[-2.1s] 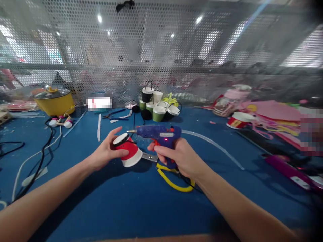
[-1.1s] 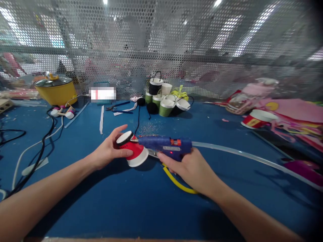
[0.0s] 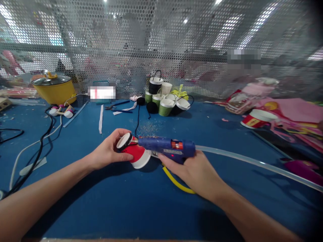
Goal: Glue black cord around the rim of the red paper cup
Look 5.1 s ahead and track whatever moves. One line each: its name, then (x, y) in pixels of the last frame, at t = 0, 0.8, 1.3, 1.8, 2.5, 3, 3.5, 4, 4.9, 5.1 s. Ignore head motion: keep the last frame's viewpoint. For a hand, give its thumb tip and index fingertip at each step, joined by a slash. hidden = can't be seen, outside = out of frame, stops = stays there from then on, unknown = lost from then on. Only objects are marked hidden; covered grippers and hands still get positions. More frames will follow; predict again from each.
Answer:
blue hot glue gun: (169, 147) (169, 146) (169, 147) (166, 154) (167, 142) (167, 149) (167, 149) (167, 139) (156, 129) (167, 131)
left hand: (133, 158)/(130, 136) (133, 160)/(132, 136) (132, 161)/(133, 137) (133, 160)/(131, 136) (132, 162)/(133, 131) (133, 160)/(132, 131) (133, 159)/(131, 131) (133, 160)/(132, 128) (133, 160)/(130, 138) (134, 167)/(132, 139)
right hand: (158, 154)/(161, 160) (160, 153)/(161, 156) (159, 153)/(162, 160) (172, 160)/(155, 160) (161, 150)/(166, 159) (161, 154)/(158, 157) (161, 155)/(159, 160) (160, 148)/(174, 160) (156, 128)/(158, 135) (137, 130)/(134, 146)

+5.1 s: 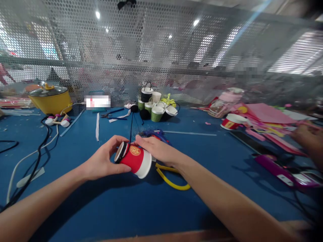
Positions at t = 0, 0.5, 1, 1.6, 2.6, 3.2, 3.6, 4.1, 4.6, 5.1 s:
red paper cup: (134, 159) (135, 165) (137, 167) (138, 167) (137, 164) (137, 167) (139, 167) (140, 169) stops
black cord: (131, 131) (136, 139) (138, 140) (137, 139) stops
left hand: (131, 168)/(128, 144) (134, 174)/(131, 151) (134, 176)/(132, 152) (135, 178)/(133, 149) (136, 171)/(132, 146) (137, 172)/(132, 148) (137, 175)/(134, 148) (136, 176)/(137, 151) (138, 174)/(135, 152) (132, 165)/(133, 153)
right hand: (132, 135)/(130, 151) (132, 141)/(136, 140) (133, 141)/(137, 142) (130, 145)/(136, 148) (133, 145)/(138, 150) (133, 146)/(136, 151) (133, 145)/(136, 150) (134, 144)/(137, 149) stops

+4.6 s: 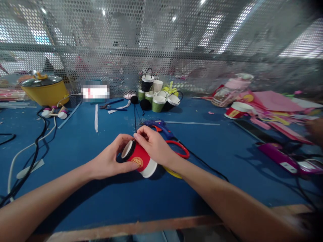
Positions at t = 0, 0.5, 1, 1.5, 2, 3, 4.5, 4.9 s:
red paper cup: (140, 158) (141, 160) (145, 170) (142, 157) (140, 155) (134, 149) stops
blue hot glue gun: (158, 125) (158, 125) (158, 125) (156, 123) (158, 118) (161, 137) (164, 138) (164, 139)
black cord: (136, 129) (135, 129) (127, 134) (118, 136) (119, 135) (115, 129) stops
left hand: (139, 164)/(136, 143) (133, 156)/(134, 144) (137, 164)/(142, 137) (132, 153)/(120, 117) (131, 151)/(119, 118) (127, 142)/(114, 114) (129, 148)/(118, 114) (129, 149)/(119, 114)
right hand: (134, 133)/(139, 138) (135, 133)/(138, 137) (118, 121)/(121, 122) (159, 122)/(166, 124) (160, 130)/(161, 127) (156, 146)/(168, 155) (158, 145)/(161, 154) (159, 146)/(164, 156)

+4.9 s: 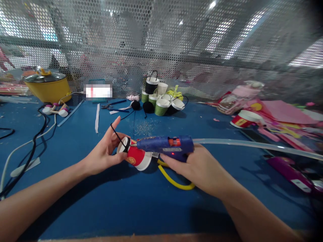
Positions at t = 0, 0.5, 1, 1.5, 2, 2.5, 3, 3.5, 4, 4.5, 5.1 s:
red paper cup: (135, 155) (136, 155) (135, 156) (136, 155) (136, 155) (135, 156) (136, 155) (136, 153) (137, 159) (138, 162) (144, 167)
blue hot glue gun: (167, 146) (168, 142) (165, 151) (167, 141) (168, 144) (166, 149) (165, 140) (162, 127) (150, 131) (153, 133) (153, 133)
black cord: (117, 134) (117, 135) (117, 134) (118, 135) (118, 134) (117, 134) (118, 135) (117, 133) (120, 133) (124, 131) (142, 136)
left hand: (129, 154)/(120, 116) (128, 157)/(122, 117) (129, 154)/(122, 117) (128, 157)/(123, 117) (128, 156)/(123, 117) (128, 156)/(122, 117) (128, 158)/(123, 117) (128, 155)/(121, 116) (128, 158)/(124, 118) (130, 159)/(125, 119) (132, 169)/(131, 122)
right hand: (161, 154)/(166, 165) (162, 149)/(171, 161) (163, 158)/(156, 162) (162, 149)/(167, 159) (162, 150)/(164, 160) (161, 155)/(160, 163) (161, 148)/(172, 158) (156, 136)/(158, 141) (150, 128)/(157, 135) (125, 143)/(129, 146) (138, 142)/(143, 144)

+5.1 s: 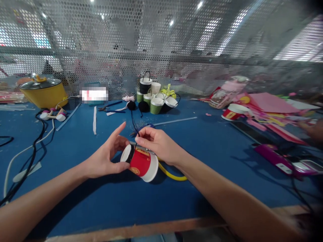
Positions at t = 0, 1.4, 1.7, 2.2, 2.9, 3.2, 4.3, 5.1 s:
red paper cup: (140, 162) (142, 161) (142, 160) (141, 160) (136, 165) (137, 166) (136, 162) (145, 168)
black cord: (137, 133) (136, 131) (136, 131) (136, 132) (133, 136) (133, 136) (131, 135) (119, 145)
left hand: (130, 164)/(126, 122) (129, 157)/(130, 142) (127, 156)/(126, 155) (125, 155)/(123, 157) (139, 166)/(133, 150) (138, 169)/(134, 151) (131, 158)/(131, 144) (132, 166)/(125, 124)
right hand: (134, 139)/(139, 140) (136, 136)/(143, 143) (137, 135)/(143, 142) (136, 136)/(142, 143) (133, 145)/(137, 151) (134, 145)/(139, 151) (133, 147)/(133, 150) (128, 116)/(130, 122)

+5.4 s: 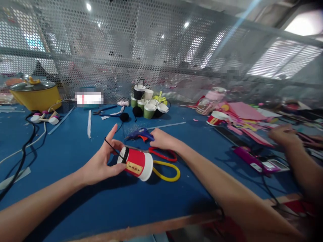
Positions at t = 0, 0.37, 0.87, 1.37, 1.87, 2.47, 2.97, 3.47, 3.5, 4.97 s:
red paper cup: (136, 163) (133, 160) (132, 158) (130, 156) stops
blue hot glue gun: (143, 134) (147, 123) (144, 133) (153, 136) (152, 142) (154, 143) (155, 142) (154, 146) (154, 146) (148, 122)
black cord: (112, 146) (111, 145) (110, 143) (108, 140) stops
left hand: (126, 163)/(115, 125) (124, 160)/(115, 125) (123, 159)/(115, 124) (121, 155)/(113, 123) (122, 151)/(112, 124) (121, 153)/(112, 122) stops
right hand: (151, 141)/(152, 140) (151, 134)/(150, 129) (147, 143)/(150, 146) (148, 150)/(148, 154) (147, 151)/(151, 156) (149, 151)/(153, 157) (149, 150)/(155, 157) (150, 152)/(154, 162) (150, 152)/(155, 162) (147, 128)/(154, 135)

